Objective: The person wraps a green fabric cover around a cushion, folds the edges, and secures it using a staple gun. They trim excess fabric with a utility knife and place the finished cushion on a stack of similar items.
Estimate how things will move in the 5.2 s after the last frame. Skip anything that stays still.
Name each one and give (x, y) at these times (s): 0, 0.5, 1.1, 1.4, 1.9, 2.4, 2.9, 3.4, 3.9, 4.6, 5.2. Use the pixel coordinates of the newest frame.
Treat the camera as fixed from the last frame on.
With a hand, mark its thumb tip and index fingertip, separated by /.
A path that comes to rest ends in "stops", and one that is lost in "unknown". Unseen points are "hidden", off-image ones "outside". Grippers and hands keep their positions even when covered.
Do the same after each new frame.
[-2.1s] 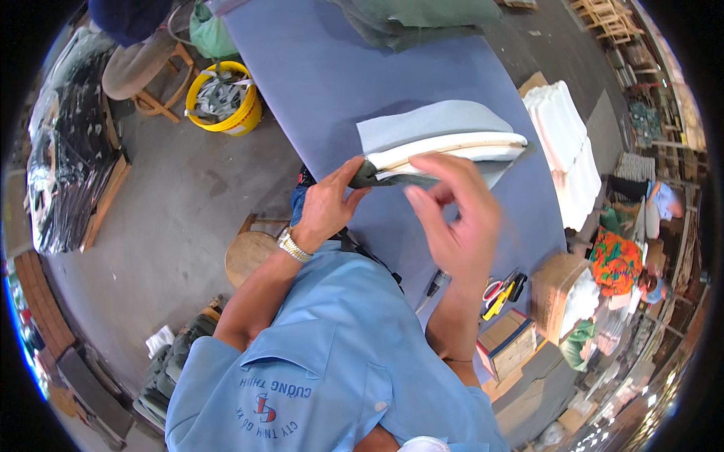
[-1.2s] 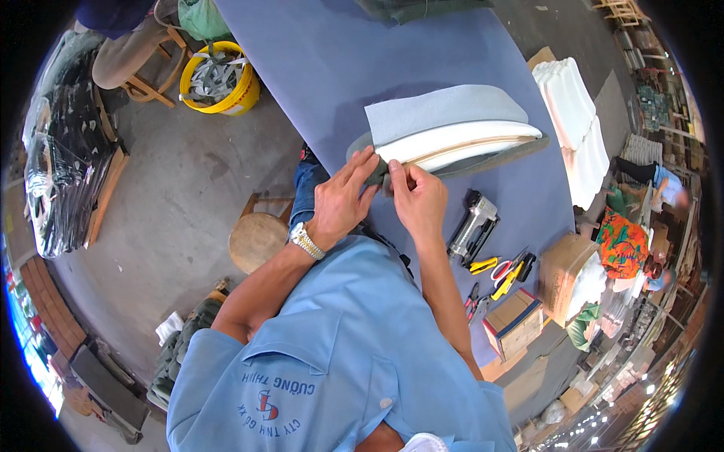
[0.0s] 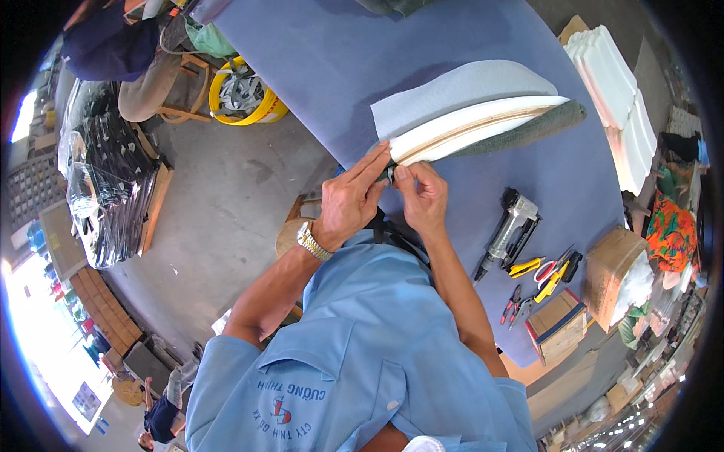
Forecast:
silver pneumatic staple gun: (510, 229) (510, 229) (510, 229) (510, 226) (527, 228) (469, 209) (435, 198) (431, 201) (430, 214) (433, 204) (420, 208)
left hand: (380, 181)/(389, 151) (393, 168)/(378, 144) (392, 167)/(378, 136) (397, 167)/(381, 132) (418, 173)/(395, 142) (398, 166)/(383, 136) (385, 167)/(386, 130) (384, 180)/(392, 135) (385, 191)/(393, 145) (390, 177)/(383, 131) (383, 181)/(378, 138)
right hand: (398, 168)/(398, 181) (391, 166)/(390, 167) (399, 182)/(397, 178) (512, 225)/(530, 221) (528, 221)/(542, 213) (452, 231)/(459, 212) (419, 215)/(423, 200) (418, 224)/(423, 207) (414, 231)/(418, 214) (412, 217)/(416, 207) (403, 223)/(409, 205)

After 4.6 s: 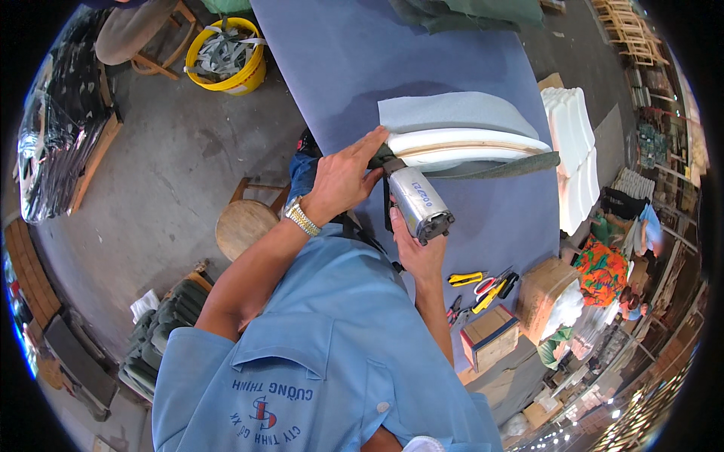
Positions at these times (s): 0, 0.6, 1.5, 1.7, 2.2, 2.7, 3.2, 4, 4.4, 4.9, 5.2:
cushion with green fabric cover: (466, 140) (464, 142) (489, 170) (513, 194) (456, 142) (426, 181) (431, 199) (441, 198) (434, 189) stops
silver pneumatic staple gun: (414, 206) (399, 208) (446, 232) (435, 239) stops
yellow utility knife: (465, 278) (465, 278) (465, 278) (465, 278) (465, 278) (465, 278) (465, 278) (469, 266) (472, 202) (469, 192) (472, 192)
left hand: (375, 173)/(385, 129) (367, 176)/(378, 134) (415, 79)/(492, 91) (506, 105)/(558, 141) (457, 141)/(459, 110) (425, 215)/(439, 155) (491, 189)/(511, 187) (493, 171)/(501, 166) (494, 158)/(495, 155) stops
right hand: (392, 215)/(395, 206) (380, 220)/(390, 203) (439, 236)/(452, 233) (482, 208)/(491, 199) (444, 161)/(432, 139) (393, 205)/(395, 191) (438, 218)/(445, 204) (478, 259)/(474, 259) (475, 182)/(468, 186) (476, 175)/(467, 174) (481, 177)/(469, 175)

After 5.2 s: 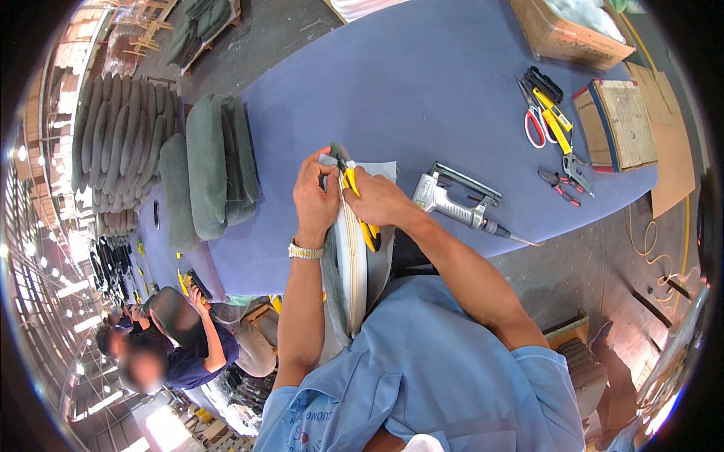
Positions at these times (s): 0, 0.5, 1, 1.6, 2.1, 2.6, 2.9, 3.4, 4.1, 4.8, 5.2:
left hand: (334, 170)/(329, 172) (333, 170)/(330, 171) (327, 174)/(324, 174) (327, 173)/(324, 169) (325, 175)/(326, 171) (323, 177)/(321, 176) (322, 176)/(321, 174) (321, 182)/(320, 180) (325, 182)/(323, 179) (328, 176)/(326, 171) (334, 179)/(331, 177)

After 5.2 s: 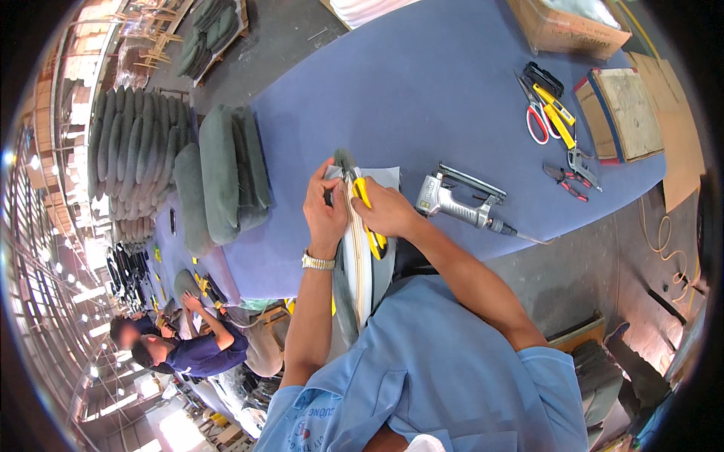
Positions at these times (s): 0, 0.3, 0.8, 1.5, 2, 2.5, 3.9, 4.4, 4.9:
cushion with green fabric cover: (362, 249) (360, 247) (400, 228) (392, 243) (389, 247) (365, 237) (387, 259) (382, 249) (386, 237)
yellow utility knife: (369, 215) (462, 177) (474, 168) (489, 156) stops
left hand: (338, 183)/(335, 181) (323, 205)/(322, 204) (327, 267)/(326, 264) (343, 300)/(351, 292) (356, 299)/(367, 287) (328, 303)/(337, 287) (348, 312)/(356, 306) (385, 246)/(365, 206) (394, 217)/(363, 173)
right hand: (356, 201)/(366, 193) (449, 166)/(458, 158) (439, 162)/(437, 149) (427, 184)/(421, 166) (406, 142)/(408, 124) (371, 124)/(369, 123) (424, 178)/(398, 159) (400, 189)/(401, 171) (377, 184)/(385, 188)

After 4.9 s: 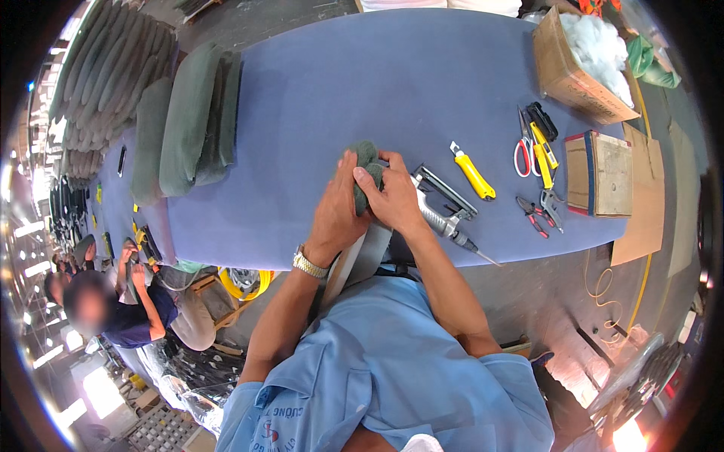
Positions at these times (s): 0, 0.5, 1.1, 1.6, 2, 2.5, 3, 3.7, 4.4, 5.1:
cushion with green fabric cover: (356, 226) (343, 222) (324, 231) (336, 235) (338, 246) (348, 253) (345, 248) (306, 224) (284, 229) (297, 239)
left hand: (368, 206)/(350, 154) (346, 215)/(345, 168) (338, 181)/(342, 151) (361, 162)/(362, 160) (370, 206)/(368, 166) (390, 184)/(392, 171) (398, 185)/(397, 172) (220, 261)/(245, 253) (213, 232)/(240, 224) (224, 248)/(233, 238)
right hand: (363, 170)/(366, 176) (360, 175)/(361, 183) (375, 188)/(382, 183) (368, 176)/(378, 153) (380, 175)/(387, 166) (397, 172)/(401, 170) (404, 173)/(405, 172) (370, 117)/(374, 123) (239, 235)/(240, 224) (240, 247)/(241, 238)

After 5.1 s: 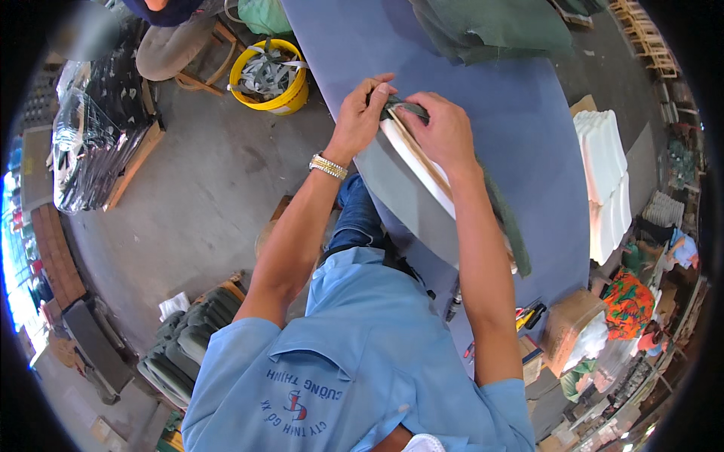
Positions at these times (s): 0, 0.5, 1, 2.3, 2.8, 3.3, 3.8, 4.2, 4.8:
cushion with green fabric cover: (443, 190) (427, 192) (431, 194) (461, 166) (521, 168) (411, 158) (425, 163) (457, 192) (460, 204)
left hand: (386, 84)/(391, 88) (364, 95)/(374, 99) (363, 92)/(373, 99) (385, 59)/(389, 70) (366, 131)/(384, 127) (325, 108)/(328, 115) (358, 123)/(358, 130) (396, 166)/(405, 138) (414, 187)/(452, 158)
right hand: (401, 111)/(407, 106) (379, 109)/(381, 96) (379, 112)/(376, 98) (529, 230)/(515, 216) (652, 169)/(618, 152) (396, 213)/(397, 198) (395, 201)/(377, 207) (464, 234)/(459, 230) (471, 232)/(458, 231)

